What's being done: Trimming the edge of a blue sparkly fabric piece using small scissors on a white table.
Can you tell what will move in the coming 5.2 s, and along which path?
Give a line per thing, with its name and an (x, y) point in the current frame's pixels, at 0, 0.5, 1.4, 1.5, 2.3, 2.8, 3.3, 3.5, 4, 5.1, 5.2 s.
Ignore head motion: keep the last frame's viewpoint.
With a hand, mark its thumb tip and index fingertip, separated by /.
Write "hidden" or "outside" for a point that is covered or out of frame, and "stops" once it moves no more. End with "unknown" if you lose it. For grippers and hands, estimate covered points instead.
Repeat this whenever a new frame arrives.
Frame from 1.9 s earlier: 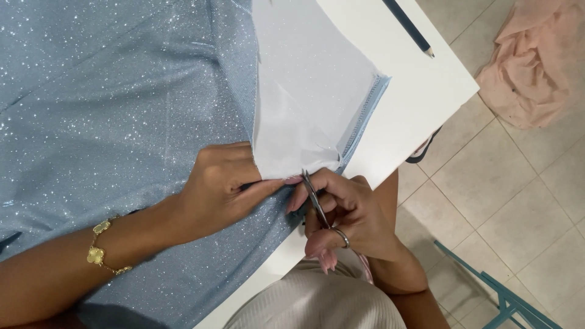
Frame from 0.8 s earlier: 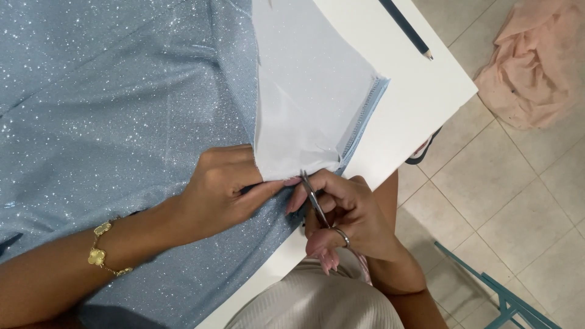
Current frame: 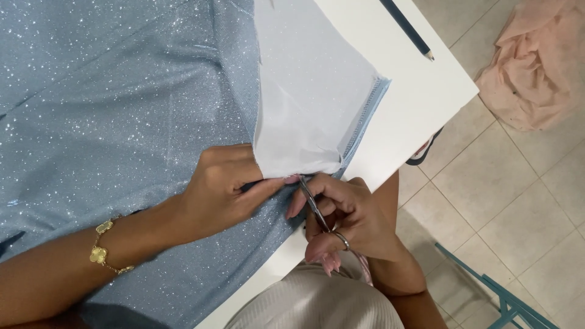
left hand: (288, 177)/(296, 175) (290, 179)/(299, 174) (289, 175)/(296, 172) (289, 175)/(297, 171) (288, 175)/(274, 192) (289, 176)/(300, 173) (290, 177)/(298, 176) (290, 176)/(285, 186) (289, 178)/(303, 174) (291, 178)/(300, 182) (290, 178)/(298, 182)
right hand: (300, 256)/(297, 215) (301, 249)/(300, 211) (291, 252)/(295, 218) stops

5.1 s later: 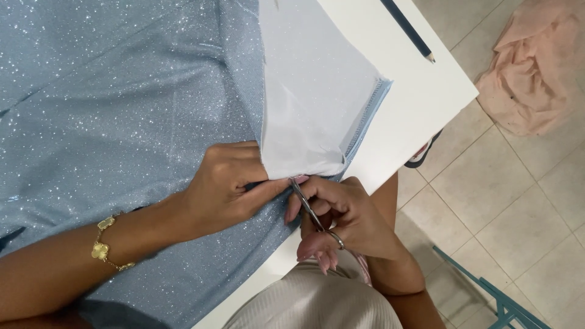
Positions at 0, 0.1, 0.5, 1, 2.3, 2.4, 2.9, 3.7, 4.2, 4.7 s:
small metal scissors: (309, 208) (309, 208) (308, 209) (308, 209) (332, 200) (332, 203) (369, 217) (357, 211) (335, 186) (332, 185)
blue sparkly fabric garment: (170, 126) (170, 126) (170, 126) (170, 127) (165, 132) (165, 132) (162, 127) (157, 123) (160, 127) (158, 129)
left hand: (293, 176)/(301, 181) (291, 176)/(299, 181) (292, 176)/(301, 180) (293, 177)/(301, 184) (294, 177)/(291, 178) (295, 176)/(286, 182) (300, 176)/(278, 186) (292, 157)/(286, 147) (287, 152)/(284, 146) (297, 156)/(285, 144)
right hand: (289, 252)/(294, 221) (290, 252)/(293, 220) (290, 251)/(294, 221) (290, 253)/(293, 220) (286, 176)/(294, 169) (292, 181)/(295, 167) (311, 194)/(325, 169) (318, 159)/(332, 155) (310, 151)/(307, 146) (305, 150)/(303, 144)

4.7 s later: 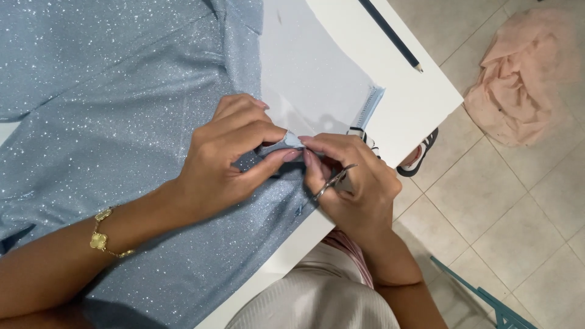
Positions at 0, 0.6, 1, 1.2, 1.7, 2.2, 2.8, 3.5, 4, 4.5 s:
small metal scissors: (334, 181) (357, 159) (316, 184) stops
blue sparkly fabric garment: (175, 128) (181, 125) stops
left hand: (300, 155)/(290, 143) (296, 152)/(287, 153) (292, 149)/(292, 154) (292, 148)/(286, 154) (292, 150)/(286, 159) (293, 151)/(288, 158) (294, 154)/(291, 160) (294, 155)/(286, 161) stops
right hand: (309, 149)/(306, 143) (312, 158)/(336, 133) (290, 221)/(309, 205) (289, 216)/(308, 208) (290, 216)/(305, 207) (290, 215)/(302, 207) (293, 217)/(303, 208) (295, 215)/(307, 213) (293, 217)/(308, 213) (293, 222)/(311, 213)

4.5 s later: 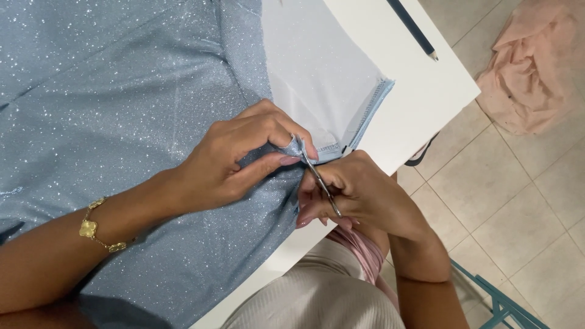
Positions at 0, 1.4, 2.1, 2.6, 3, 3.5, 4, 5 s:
small metal scissors: (320, 180) (416, 162) (394, 170) (385, 149) (416, 143) (413, 140) (404, 147) (401, 146)
blue sparkly fabric garment: (171, 122) (173, 126) (168, 134) (185, 115) (209, 111) (210, 95) (194, 97) (199, 100)
left hand: (295, 156)/(285, 163) (296, 154)/(286, 150) (279, 139)/(286, 135) (330, 110)/(351, 102) (400, 89)/(409, 83) (492, 247)/(509, 242) (411, 316)/(381, 305) (396, 282)/(355, 294)
right hand: (293, 223)/(312, 214) (368, 139)/(375, 149) (334, 162)/(365, 124) (331, 148)/(346, 119) (368, 134)/(386, 136) (372, 132)/(387, 140) (367, 130)/(383, 141) (363, 131)/(379, 142)

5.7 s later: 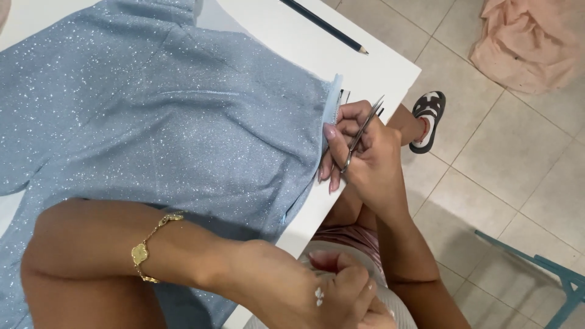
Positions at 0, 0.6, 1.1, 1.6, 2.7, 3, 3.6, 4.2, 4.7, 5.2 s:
small metal scissors: (359, 135) (359, 131) (288, 168) (335, 155) (381, 179) (305, 191) (305, 192) (303, 191) (306, 195) (307, 194)
blue sparkly fabric garment: (160, 137) (164, 162) (142, 166) (147, 164) (161, 149) stops
left hand: (349, 280)/(331, 281) (303, 129)/(288, 124) (270, 165)/(255, 142) (283, 171)/(267, 177) (282, 163)/(288, 161) (276, 156)/(291, 148) (280, 160)/(294, 150) (282, 162)/(293, 154) (281, 162)/(295, 153) (282, 163)/(289, 158)
right hand: (326, 129)/(333, 129) (317, 133)/(325, 125) (249, 150)/(273, 145) (288, 154)/(304, 151) (338, 226)/(318, 169) (290, 239)/(280, 208) (294, 240)/(278, 211) (282, 226)/(279, 214) (293, 239)/(284, 219) (293, 232)/(283, 219)

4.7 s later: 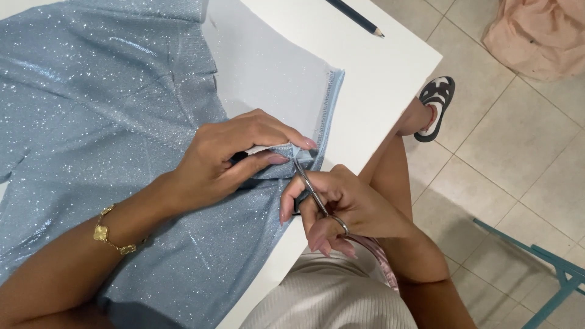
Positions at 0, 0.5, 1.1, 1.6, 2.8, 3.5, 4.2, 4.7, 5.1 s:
small metal scissors: (314, 194) (315, 192) (361, 189) (329, 196) (377, 170) (344, 149) (312, 190) stops
blue sparkly fabric garment: (155, 140) (155, 141) (153, 145) (142, 153) (139, 156) (138, 159) (145, 150) stops
left hand: (288, 158)/(303, 148) (289, 159)/(297, 154) (287, 155)/(292, 144) (280, 169)/(279, 163) (292, 193)/(288, 172) (289, 182)/(290, 178) (280, 154)/(291, 149) (279, 156)/(289, 152) (280, 160)/(287, 157)
right hand: (299, 241)/(289, 218) (299, 234)/(289, 218) (315, 199)/(314, 188) (269, 222)/(305, 173) (327, 167)/(335, 175) (304, 154)/(315, 132) (298, 240)/(288, 207) (306, 235)/(285, 202) (293, 232)/(285, 200)

